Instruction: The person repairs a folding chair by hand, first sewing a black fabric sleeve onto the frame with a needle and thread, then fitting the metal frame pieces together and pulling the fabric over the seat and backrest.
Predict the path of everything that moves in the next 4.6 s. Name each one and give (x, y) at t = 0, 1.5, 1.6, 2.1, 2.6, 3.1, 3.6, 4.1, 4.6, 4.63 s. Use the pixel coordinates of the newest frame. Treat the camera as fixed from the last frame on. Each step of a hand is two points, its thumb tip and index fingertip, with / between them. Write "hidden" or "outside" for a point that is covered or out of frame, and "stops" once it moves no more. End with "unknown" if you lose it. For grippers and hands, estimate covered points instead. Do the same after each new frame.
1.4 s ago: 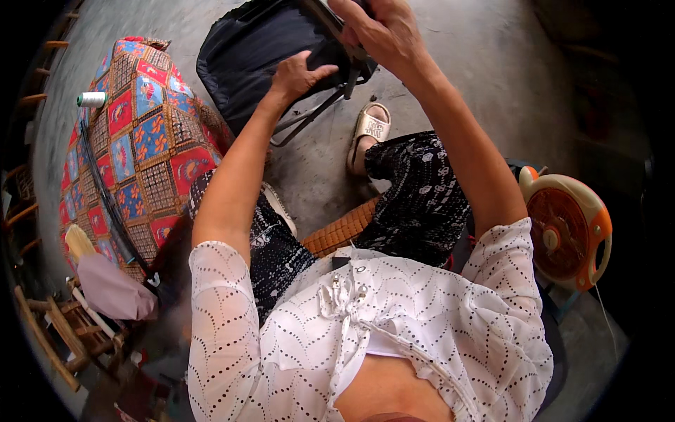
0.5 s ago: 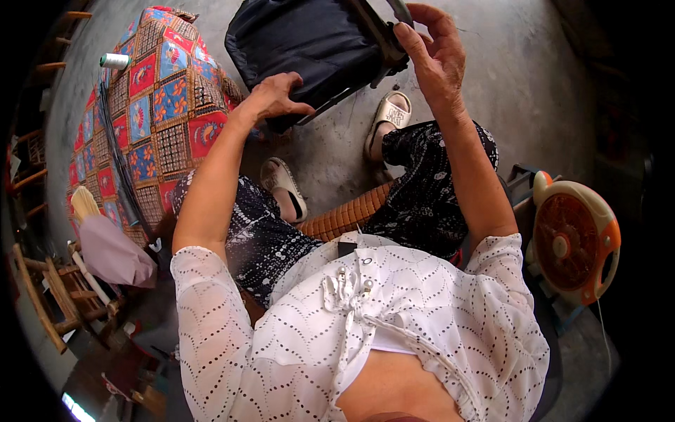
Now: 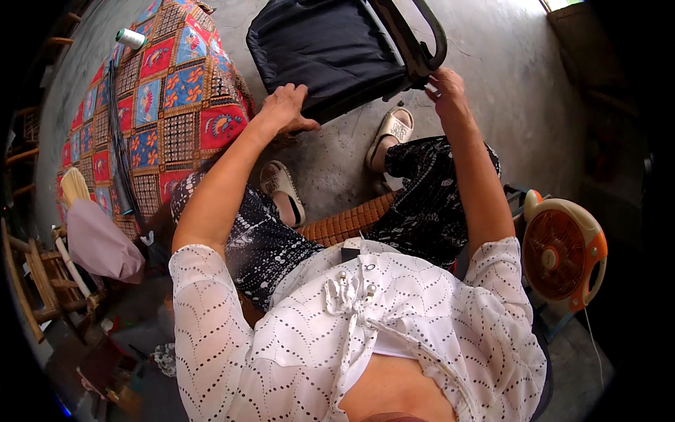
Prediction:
metal folding chair with black fabric seat cover: (332, 55) (349, 41) (349, 37) (347, 36) (347, 37) (352, 44) (349, 47) (344, 42) (350, 45) (350, 44)
left hand: (315, 125)/(302, 91) (303, 59)/(303, 62) (306, 48)/(307, 52) (286, 38)/(292, 39) (288, 34)/(299, 34) (292, 38)/(305, 40) (283, 41)/(295, 42) (275, 43)/(285, 44) (282, 45)/(294, 48) (283, 45)/(295, 48)
right hand: (434, 60)/(431, 66) (442, 61)/(439, 59) (446, 61)/(443, 58) (434, 72)/(432, 67) (364, 109)/(364, 100) (355, 103)/(346, 96) (348, 109)/(348, 106) (389, 65)/(380, 80) (374, 93)/(367, 100) (375, 91)/(368, 97)

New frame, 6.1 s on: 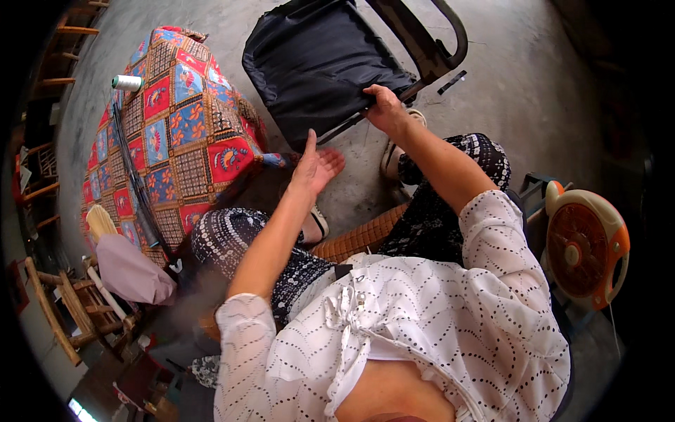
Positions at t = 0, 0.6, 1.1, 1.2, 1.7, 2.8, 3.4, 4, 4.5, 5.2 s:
metal folding chair with black fabric seat cover: (327, 72) (324, 68) (323, 68) (322, 68) (330, 61) (317, 61) (311, 68) (294, 75) (289, 88) (292, 92)
left hand: (308, 131)/(325, 145) (295, 121)/(300, 113) (355, 116)/(348, 104) (358, 105)/(362, 88) (339, 87)/(349, 81) (340, 88)/(352, 83) (361, 101)/(367, 93) (320, 120)/(320, 119) (310, 136)/(308, 143) (319, 127)/(318, 134)
right hand: (362, 88)/(358, 85) (367, 84)/(366, 79) (359, 90)/(360, 88) (359, 86)/(357, 85) (356, 102)/(353, 107) (376, 103)/(388, 89) (370, 108)/(380, 102) (329, 161)/(327, 143) (329, 151)/(326, 148) (339, 145)/(337, 143)

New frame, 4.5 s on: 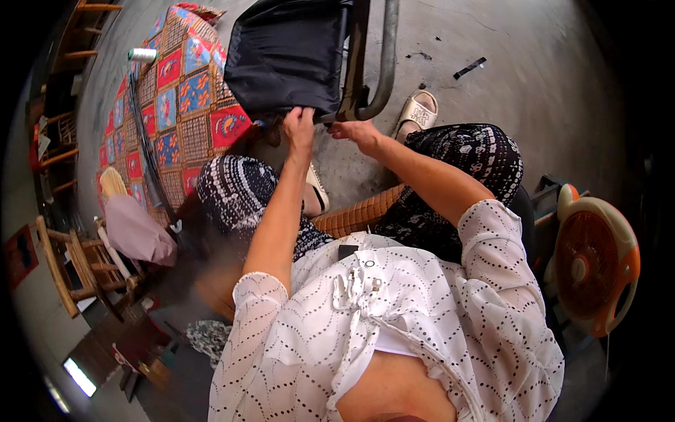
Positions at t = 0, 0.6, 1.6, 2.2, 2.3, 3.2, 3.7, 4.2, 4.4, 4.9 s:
left hand: (311, 107)/(310, 114) (323, 99)/(322, 106) (329, 91)/(329, 94) (327, 96)/(326, 100) (327, 98)/(327, 101) (322, 84)/(325, 89) (325, 98)/(324, 95) (328, 92)/(326, 96) (329, 91)/(327, 95) (325, 84)/(324, 92)
right hand: (329, 122)/(328, 120) (341, 118)/(339, 116) (357, 94)/(357, 100) (357, 94)/(354, 105) (351, 96)/(352, 111) (352, 89)/(349, 94) (352, 108)/(348, 112) (353, 106)/(347, 109) (355, 105)/(348, 105) (332, 102)/(334, 113)

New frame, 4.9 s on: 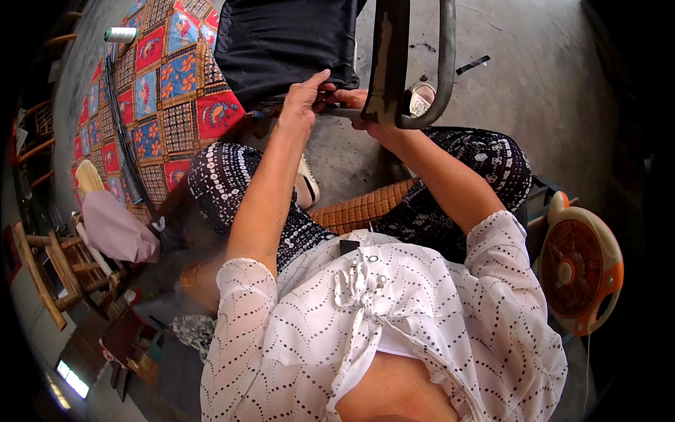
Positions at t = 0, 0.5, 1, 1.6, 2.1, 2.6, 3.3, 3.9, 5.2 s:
metal folding chair with black fabric seat cover: (295, 47) (297, 48) (299, 52) (299, 52) (298, 53) (299, 53) (301, 58) (304, 51) (312, 49)
left hand: (329, 72)/(327, 80) (329, 76)/(327, 81) (342, 91)/(335, 103) (342, 86)/(339, 101) (336, 91)/(336, 89) (338, 91)/(337, 88) (341, 104)/(338, 100) (343, 103)/(340, 100) (348, 100)/(345, 97)
right hand: (338, 93)/(338, 104) (340, 99)/(351, 104) (349, 102)/(356, 104) (353, 109)/(349, 105) (379, 85)/(369, 87) (365, 89)/(364, 94) (369, 103)/(374, 101) (368, 98)/(365, 100) (379, 157)/(382, 155)

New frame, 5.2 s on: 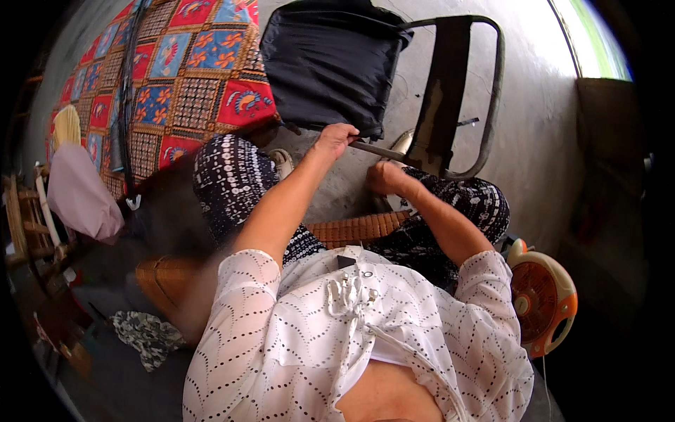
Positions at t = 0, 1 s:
left hand: (356, 128)/(353, 125) (320, 117)/(318, 120)
right hand: (368, 186)/(370, 185) (412, 97)/(410, 96)

